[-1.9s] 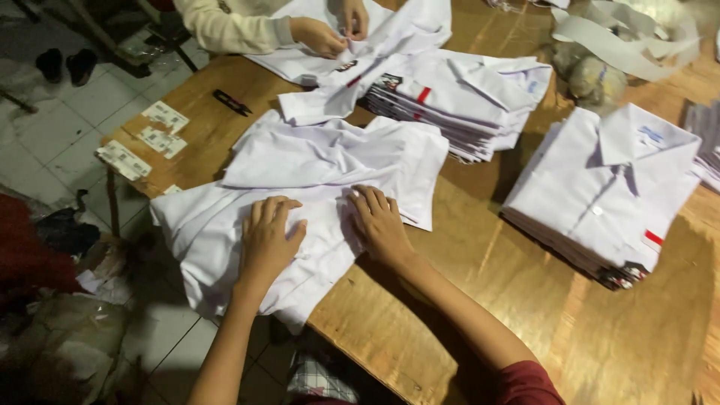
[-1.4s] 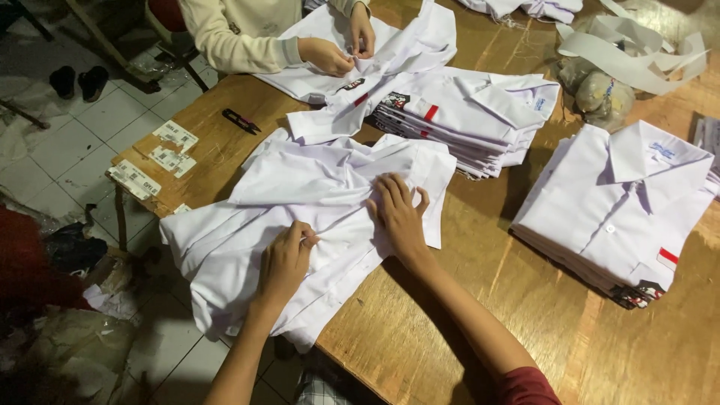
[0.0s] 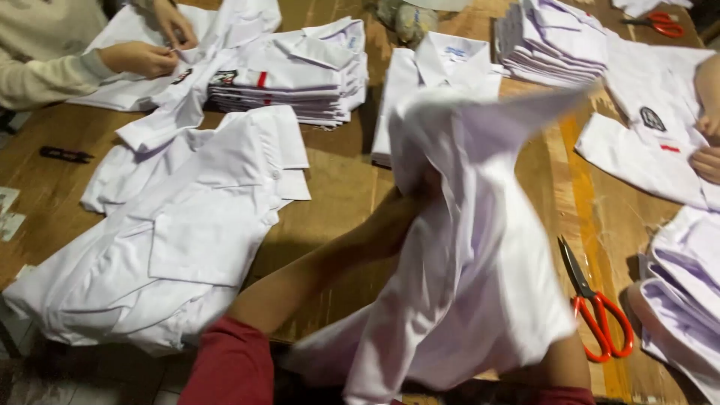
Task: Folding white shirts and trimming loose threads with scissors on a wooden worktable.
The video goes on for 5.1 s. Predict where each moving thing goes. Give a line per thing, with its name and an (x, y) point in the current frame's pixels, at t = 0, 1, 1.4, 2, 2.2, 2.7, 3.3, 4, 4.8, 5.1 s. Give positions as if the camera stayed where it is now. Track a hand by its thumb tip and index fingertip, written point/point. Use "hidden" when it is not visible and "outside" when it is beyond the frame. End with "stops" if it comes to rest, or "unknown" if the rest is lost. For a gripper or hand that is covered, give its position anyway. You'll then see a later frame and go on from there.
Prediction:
white shirt with pocket badge: (467, 242) (425, 262) (407, 252) (401, 256) (403, 265) (454, 250) (431, 278) (423, 278) stops
left hand: (439, 184)/(440, 178) (370, 184)/(369, 199) (313, 189)/(322, 185) (331, 175)/(332, 175) (332, 211)/(337, 205) (356, 245)/(363, 231) (357, 291)/(347, 260) (323, 265)/(301, 232) (277, 336)/(282, 297) (299, 239)/(309, 225)
right hand: (492, 163)/(448, 163) (498, 214)/(502, 182) (510, 177)/(510, 159) (473, 285)/(473, 271) (461, 299)/(471, 271) (550, 171)/(552, 141) (428, 266)/(426, 239) (437, 371)/(448, 357) (525, 296)/(536, 289) (532, 277)/(522, 263)

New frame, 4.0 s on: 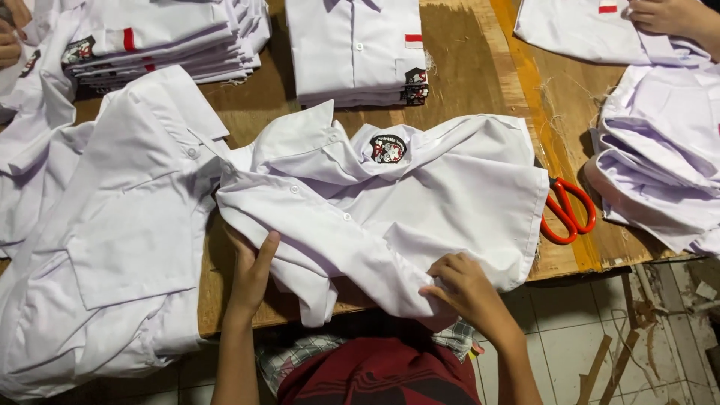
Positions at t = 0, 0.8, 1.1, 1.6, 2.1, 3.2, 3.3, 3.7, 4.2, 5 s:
left hand: (274, 234)/(242, 206) (254, 316)/(248, 277) (233, 215)/(242, 196) (338, 149)/(331, 133) (239, 111)/(244, 109) (285, 177)/(298, 183) (283, 146)/(290, 137) (302, 125)/(288, 133) (252, 95)/(244, 88) (332, 164)/(332, 148)
right hand: (421, 296)/(428, 279) (489, 199)/(498, 189) (492, 178)/(481, 168) (409, 170)/(405, 160) (459, 113)/(453, 107) (460, 211)/(461, 180) (445, 196)/(446, 168) (406, 194)/(410, 163) (409, 179)/(413, 144) (395, 143)/(389, 129)

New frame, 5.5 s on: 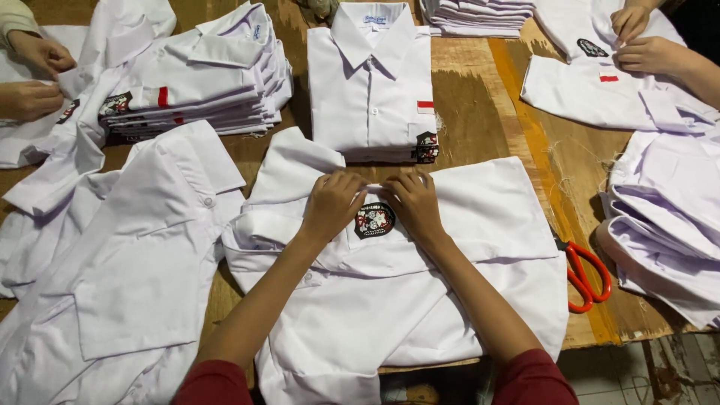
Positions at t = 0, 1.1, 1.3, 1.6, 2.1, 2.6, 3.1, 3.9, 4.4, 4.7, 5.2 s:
left hand: (366, 192)/(363, 182) (360, 197)/(361, 191) (359, 199)/(362, 193) (362, 198)/(365, 194) (363, 197)/(364, 195) (369, 198)/(368, 197) (374, 197)/(373, 190) (377, 199)/(370, 194) stops
right hand: (380, 192)/(382, 187) (377, 196)/(382, 193) (378, 195)/(381, 190) (379, 196)/(381, 188) (384, 191)/(383, 190) (387, 197)/(386, 189) (393, 191)/(389, 191) (384, 190)/(382, 187) (385, 201)/(385, 172) (384, 202)/(385, 186) (384, 201)/(386, 190)

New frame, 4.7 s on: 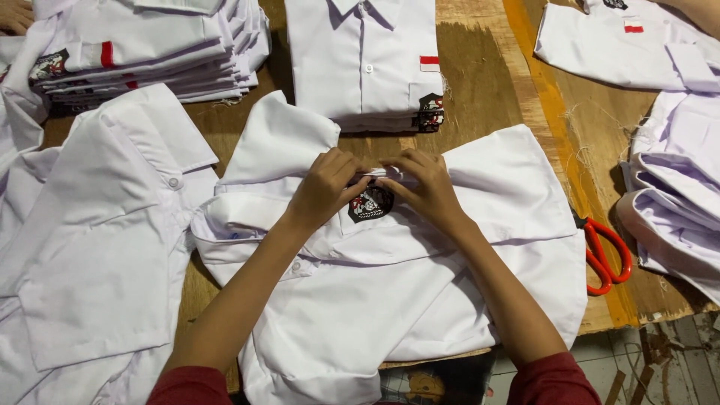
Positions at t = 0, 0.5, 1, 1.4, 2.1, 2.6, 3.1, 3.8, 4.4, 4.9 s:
white shirt with pocket badge: (391, 261) (390, 262) (389, 262) (385, 263) (384, 262) (385, 260) (380, 254) (376, 256) (379, 255) (394, 253)
left hand: (370, 176)/(361, 171) (373, 177)/(363, 174) (369, 172)/(361, 170) (366, 169)/(359, 167) (370, 178)/(372, 148) (372, 178)/(368, 155) (364, 166)/(360, 162) (361, 176)/(366, 177) (357, 159)/(340, 145) (268, 115)/(246, 120)
right hand: (380, 181)/(381, 163) (380, 181)/(383, 168) (454, 177)/(463, 170) (499, 203)/(505, 195) (423, 184)/(412, 156) (384, 151)/(384, 147) (485, 135)/(495, 142) (532, 137)/(555, 117) (556, 136)/(566, 116) (471, 128)/(459, 115)

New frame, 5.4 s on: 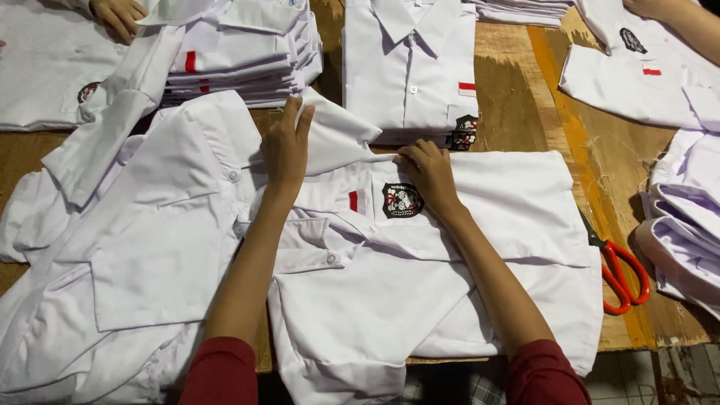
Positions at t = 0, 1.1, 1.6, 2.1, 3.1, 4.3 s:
red-handled scissors: (610, 256) (610, 256) (610, 256) (610, 256) (610, 256) (620, 235)
left hand: (310, 108)/(303, 105) (379, 184)/(375, 173) (381, 185)/(380, 181) (382, 185)/(380, 183) (427, 202)/(418, 194) (534, 274)/(540, 253)
right hand: (395, 158)/(399, 155) (385, 168)/(385, 169) (391, 162)/(386, 165) (382, 170)/(384, 175) (485, 223)/(479, 219) (597, 254)/(626, 233)

